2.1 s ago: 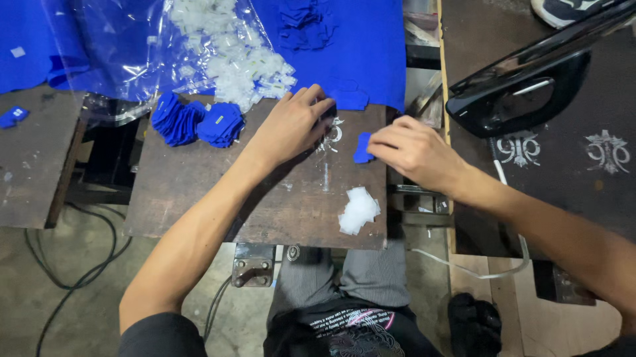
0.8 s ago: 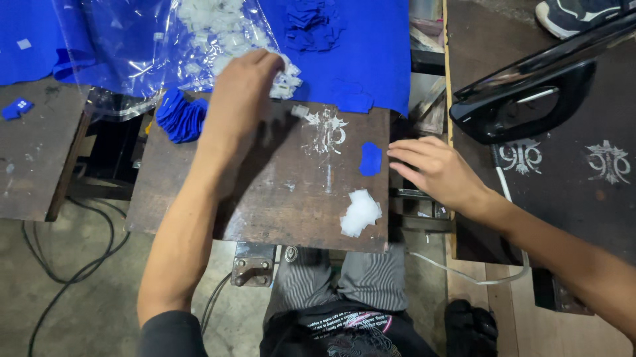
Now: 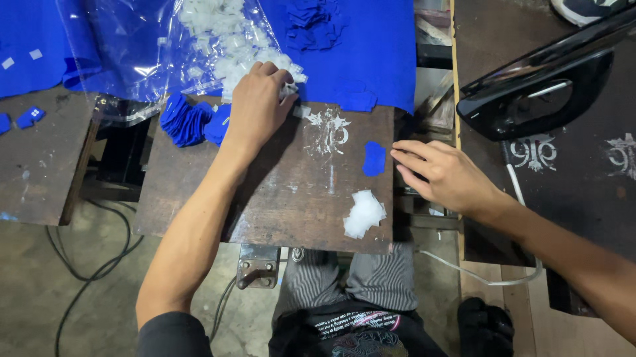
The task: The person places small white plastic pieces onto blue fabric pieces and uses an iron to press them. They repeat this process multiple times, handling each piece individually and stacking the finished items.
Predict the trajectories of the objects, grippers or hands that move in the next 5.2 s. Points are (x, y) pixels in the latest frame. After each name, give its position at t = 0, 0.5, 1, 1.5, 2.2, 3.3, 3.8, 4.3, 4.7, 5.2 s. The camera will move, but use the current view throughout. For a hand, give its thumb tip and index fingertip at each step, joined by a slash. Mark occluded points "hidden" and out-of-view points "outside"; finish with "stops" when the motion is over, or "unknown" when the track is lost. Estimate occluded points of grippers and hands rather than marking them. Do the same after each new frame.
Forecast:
small translucent plastic label: hidden hidden hidden (272, 88) (386, 148) (391, 148) (389, 140) (387, 145) (387, 143) (377, 156)
left hand: (294, 96)/(286, 85) (279, 94)/(288, 88) (283, 91)/(285, 89) (285, 89)/(288, 84) (383, 152)/(390, 142) (383, 147)/(390, 137) (382, 139)/(388, 130) (382, 148)/(388, 138) (344, 115)/(341, 110) (373, 173)/(374, 145)
right hand: (400, 167)/(389, 152) (400, 169)/(391, 153) (398, 169)/(393, 158) (399, 170)/(393, 158) (388, 158)/(394, 133) (386, 162)/(392, 134) (403, 141)/(397, 132) (393, 152)/(390, 150) (388, 151)/(387, 143) (379, 163)/(377, 155)

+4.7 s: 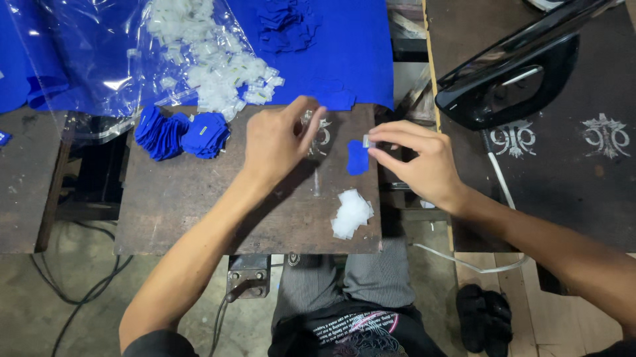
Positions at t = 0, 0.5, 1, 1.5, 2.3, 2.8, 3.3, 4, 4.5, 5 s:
small translucent plastic label: (367, 141) (358, 155) stops
black electric iron: (514, 67) (514, 67) (514, 67) (514, 67) (514, 67) (514, 67) (514, 67) (514, 66) (477, 110) (443, 153)
left hand: (322, 116)/(318, 111) (356, 172)/(355, 144) (355, 173)/(354, 143) (354, 175)/(353, 144) (354, 175)/(353, 143) (353, 177)/(353, 144) (358, 173)/(353, 143) (359, 174)/(351, 143) (351, 180)/(319, 147) (352, 180)/(314, 153)
right hand: (368, 149)/(367, 141) (361, 161)/(358, 154) (358, 162)/(355, 153) (359, 162)/(356, 153) (361, 161)/(357, 150) (363, 161)/(359, 148) unknown

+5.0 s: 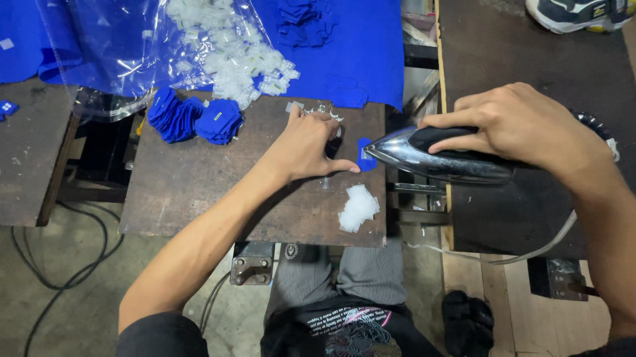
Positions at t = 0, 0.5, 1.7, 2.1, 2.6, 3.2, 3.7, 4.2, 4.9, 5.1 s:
black electric iron: (452, 154) (452, 157) (448, 156) (451, 159) (449, 159) (449, 157) (448, 156) (450, 160) (478, 129) (511, 78)
right hand: (439, 151)/(421, 120) (435, 158)/(421, 127) (434, 158)/(418, 130) (436, 161)/(420, 130) (434, 163)/(416, 133) (435, 157)/(418, 127) (434, 156)/(419, 126) (435, 161)/(417, 131) (472, 117)/(458, 92) (519, 48)/(547, 27)

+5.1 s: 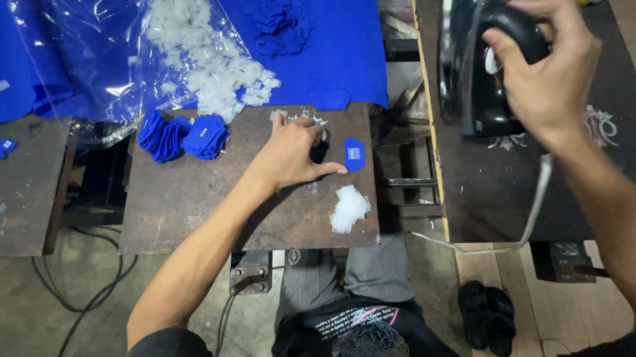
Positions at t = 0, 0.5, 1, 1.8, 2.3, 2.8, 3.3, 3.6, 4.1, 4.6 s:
small translucent plastic label: (354, 153) (354, 153) (354, 153) (354, 154) (355, 151) (352, 145) (352, 143) (354, 141) stops
black electric iron: (485, 64) (497, 62) (505, 74) stops
left hand: (348, 175)/(316, 147) (348, 174)/(314, 150) (348, 174)/(314, 150) (343, 174)/(318, 158) (346, 167)/(343, 132) (343, 161)/(348, 132) (342, 159)/(348, 129) (346, 158)/(348, 119) (346, 156)/(346, 118) (346, 156)/(341, 117)
right hand: (489, 33)/(512, 10) (532, 40)/(559, 31) (538, 77)/(555, 68) (357, 165)/(343, 132) (353, 161)/(349, 137) (353, 155)/(354, 137) (353, 151)/(353, 143) (356, 149)/(355, 141) (357, 146)/(353, 141) (356, 144)/(354, 140)

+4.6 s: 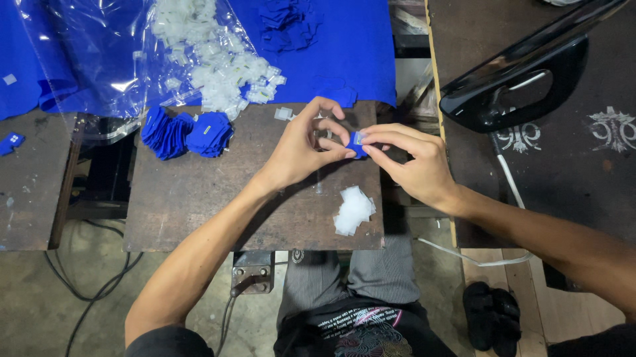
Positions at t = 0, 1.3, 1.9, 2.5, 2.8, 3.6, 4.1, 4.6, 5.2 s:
small blue fabric piece: (358, 145) (357, 146) (348, 134) (213, 114) (204, 129) (196, 132) stops
small translucent plastic label: (360, 138) (363, 142) (364, 197) hidden hidden hidden hidden hidden hidden
small blue fabric piece: (341, 96) (341, 96) (341, 96) (341, 96) (341, 96) (341, 96) (335, 98) (334, 97) (336, 111)
left hand: (352, 157)/(347, 116) (353, 159)/(349, 115) (343, 141)/(349, 129) (221, 125)/(219, 111) (205, 137)/(209, 119) (286, 120)/(287, 117) (302, 132)/(305, 123) (301, 134)/(307, 124) (298, 131)/(302, 115)
right hand: (362, 145)/(360, 141) (366, 140)/(363, 140) (377, 205)/(368, 201) (382, 211)/(372, 196) (383, 206)/(375, 191) (364, 139)/(361, 131) (333, 109)/(330, 100) (336, 105)/(334, 101) (342, 113)/(345, 113)

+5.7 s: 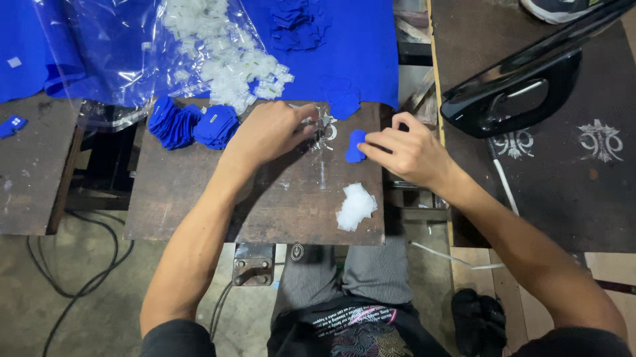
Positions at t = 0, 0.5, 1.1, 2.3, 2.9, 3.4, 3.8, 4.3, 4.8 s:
small translucent plastic label: hidden hidden hidden hidden (265, 89) (278, 82) (359, 132) (363, 139) (363, 138)
left hand: (308, 128)/(312, 118) (293, 115)/(293, 105) (279, 104)/(282, 93) (270, 97)/(267, 82) (270, 98)/(268, 85) (280, 87)/(290, 78) (352, 138)/(358, 126) (358, 138)/(363, 127) (356, 139)/(362, 119)
right hand: (365, 151)/(365, 149) (372, 149)/(371, 148) (364, 158)/(355, 152) (369, 153)/(365, 143) (365, 157)/(362, 145) (363, 158)/(360, 146) (368, 144)/(367, 126) (369, 140)/(370, 132) (369, 140)/(368, 134)

